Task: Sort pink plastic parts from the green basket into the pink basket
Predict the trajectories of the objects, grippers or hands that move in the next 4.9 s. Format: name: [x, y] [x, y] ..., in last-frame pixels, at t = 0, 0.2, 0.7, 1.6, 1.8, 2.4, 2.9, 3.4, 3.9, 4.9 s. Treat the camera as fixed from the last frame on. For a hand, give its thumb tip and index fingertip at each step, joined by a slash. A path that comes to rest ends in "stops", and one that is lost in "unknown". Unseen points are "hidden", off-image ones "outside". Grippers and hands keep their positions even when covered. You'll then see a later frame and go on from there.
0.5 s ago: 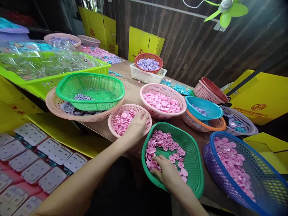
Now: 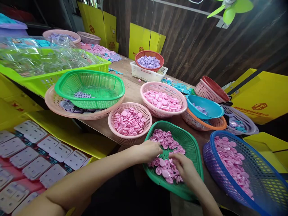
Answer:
round pink plastic disc: hidden hidden [206, 163] [199, 161] [196, 161] [184, 157] [182, 155] [178, 152] stops
small pink plastic part: hidden hidden hidden hidden hidden [181, 156] [176, 155] [174, 153] stops
left hand: [156, 157]/[159, 155] [162, 160]/[163, 157] [169, 163]/[174, 162] [168, 162]/[168, 165] [170, 161]/[169, 165] [183, 156]/[184, 155] [177, 154]/[175, 152] [177, 155]/[174, 152] [175, 154]/[173, 152] [174, 153]/[173, 152]
right hand: [174, 160]/[168, 158] [184, 160]/[179, 157] [204, 161]/[202, 155] [200, 163]/[199, 155] [195, 163]/[195, 156] [185, 160]/[184, 152] [182, 158]/[183, 148] [178, 155]/[179, 150] [178, 157]/[176, 148] [178, 156]/[176, 149]

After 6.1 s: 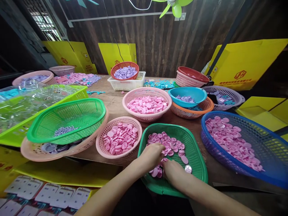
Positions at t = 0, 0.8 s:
left hand: [161, 154]/[165, 152] [168, 162]/[167, 162]
right hand: [166, 170]/[163, 167] [183, 162]/[180, 156]

